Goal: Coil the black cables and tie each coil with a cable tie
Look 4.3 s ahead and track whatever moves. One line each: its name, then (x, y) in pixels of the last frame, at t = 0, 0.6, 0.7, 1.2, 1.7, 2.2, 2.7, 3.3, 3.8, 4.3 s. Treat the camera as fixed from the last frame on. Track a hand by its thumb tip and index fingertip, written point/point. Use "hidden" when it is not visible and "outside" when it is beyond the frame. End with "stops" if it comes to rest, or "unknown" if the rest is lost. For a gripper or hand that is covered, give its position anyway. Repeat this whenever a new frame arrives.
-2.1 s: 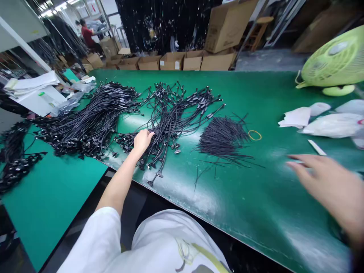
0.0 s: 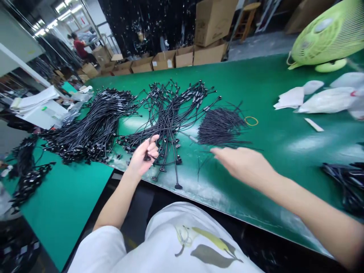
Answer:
black cable: (155, 146) (190, 154) (191, 159) (190, 159) (196, 172) (201, 179) (205, 181) (206, 177) (211, 187) (197, 157)
left hand: (151, 139)/(158, 139) (183, 148)/(188, 159) (183, 152)/(188, 167) (179, 151)/(184, 162) (198, 176)/(199, 178) (207, 179)/(207, 188) (209, 182)/(211, 190) (208, 180)/(205, 189) (211, 187)/(206, 195) (196, 148)/(198, 153)
right hand: (217, 160)/(213, 160) (202, 146)/(198, 153) (204, 146)/(202, 154) (214, 149)/(204, 161) (196, 156)/(198, 158) (198, 150)/(196, 158) (200, 151)/(198, 159) (209, 165)/(202, 163) (215, 187)/(218, 191) (197, 170)/(201, 162)

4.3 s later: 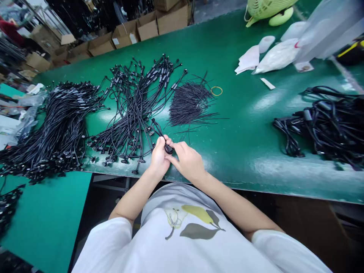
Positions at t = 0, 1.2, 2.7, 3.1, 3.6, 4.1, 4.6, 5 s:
black cable: (166, 143) (180, 167) (177, 154) (173, 160) (179, 166) (173, 143) (170, 166) (173, 164)
black cable tie: hidden hidden hidden hidden hidden (170, 149) (172, 157) (174, 163)
left hand: (164, 134)/(166, 139) (181, 167)/(178, 175) (173, 157)/(180, 151) (175, 162)/(174, 147) (179, 164)/(184, 151) (167, 149)/(175, 144) (171, 162)/(180, 168) (173, 160)/(184, 157)
right hand: (167, 156)/(171, 146) (183, 167)/(187, 170) (176, 163)/(175, 161) (180, 165)/(181, 163) (183, 164)/(183, 167) (170, 148)/(177, 156) (172, 163)/(179, 171) (173, 168)/(182, 174)

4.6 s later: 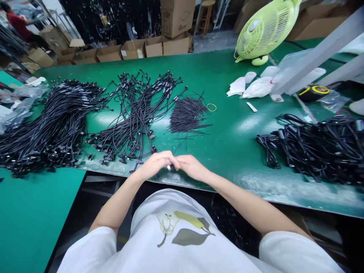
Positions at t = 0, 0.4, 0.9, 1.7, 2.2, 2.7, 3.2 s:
black cable: (170, 165) (174, 163) (182, 158) outside hidden hidden hidden
black cable: hidden hidden hidden hidden hidden (117, 143) (144, 110)
left hand: (173, 161)/(181, 167) (175, 159)/(184, 159) (184, 159)/(183, 162) (167, 151)/(165, 141) (130, 140)/(121, 133) (112, 156)/(107, 140) (97, 151)/(96, 155)
right hand: (172, 163)/(178, 171) (174, 166)/(181, 174) (193, 164)/(185, 155) (333, 152)/(323, 142) unknown

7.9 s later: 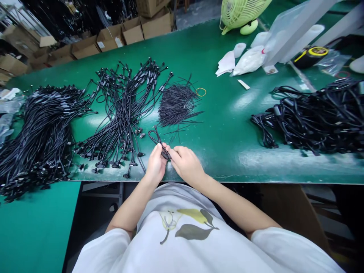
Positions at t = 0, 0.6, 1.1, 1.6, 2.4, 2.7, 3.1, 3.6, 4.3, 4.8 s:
black cable: (162, 147) (174, 169) (178, 176) (174, 173) (169, 144) (164, 142) (161, 148) (150, 154) (168, 156) (168, 164)
black cable tie: hidden hidden hidden hidden hidden hidden (185, 140) (171, 149) hidden hidden
left hand: (161, 142)/(166, 146) (177, 168)/(173, 175) (188, 170)/(187, 179) unknown
right hand: (170, 157)/(167, 152) (178, 167)/(181, 167) (185, 173)/(184, 170) (177, 173)/(181, 170) (185, 126)/(185, 126) (189, 129)/(190, 129) (189, 141)/(187, 141) (173, 151)/(174, 152) (168, 167)/(164, 166) (169, 163)/(173, 161)

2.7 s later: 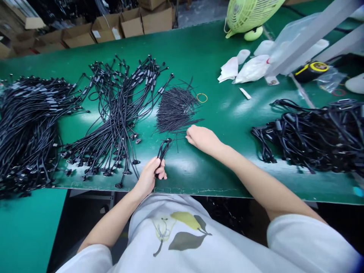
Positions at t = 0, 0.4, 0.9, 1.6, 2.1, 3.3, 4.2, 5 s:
black cable: (162, 154) (158, 160) (146, 167) (165, 168) (164, 177) (155, 173) (165, 171) (223, 153)
black cable tie: hidden (184, 149) (168, 158) hidden hidden (156, 171) hidden hidden
left hand: (163, 158)/(164, 166) (157, 159)/(164, 166) (145, 167)/(152, 169) (165, 172)/(168, 174) (170, 173)/(170, 170) (156, 167)/(165, 167) (172, 170)/(172, 165) (162, 167)/(162, 155)
right hand: (187, 137)/(189, 138) (187, 151)/(185, 151) (170, 161)/(171, 162) (164, 182)/(160, 179) (166, 176)/(170, 173) (161, 174)/(163, 179) (168, 177)/(166, 170) (228, 160)/(227, 157)

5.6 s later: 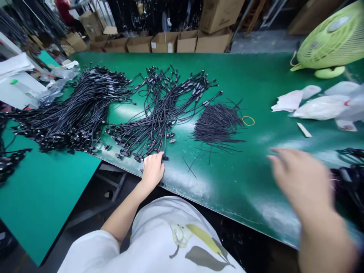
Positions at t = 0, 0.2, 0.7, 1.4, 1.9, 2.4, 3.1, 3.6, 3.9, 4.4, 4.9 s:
black cable: hidden (164, 147) (165, 97) (168, 143) (163, 162) (179, 161) (189, 167) (189, 168) (187, 176) (195, 180) (194, 173)
left hand: (162, 164)/(164, 153) (160, 167)/(164, 155) (93, 163)/(99, 169) (141, 145)/(148, 138) (140, 166)/(150, 170) (181, 170)/(184, 172) (183, 165)/(184, 171) (184, 167)/(187, 175) (191, 182)/(185, 189) (198, 184)/(198, 195) (197, 179)/(191, 186)
right hand: (267, 161)/(252, 149) (178, 149)/(168, 143) (201, 83)/(206, 87) (226, 155)/(216, 150) (252, 149)/(235, 143) (190, 175)/(191, 180) (202, 153)/(194, 156) (205, 151)/(191, 150) (195, 156)/(183, 160) (205, 149)/(193, 158) (211, 163)/(202, 157)

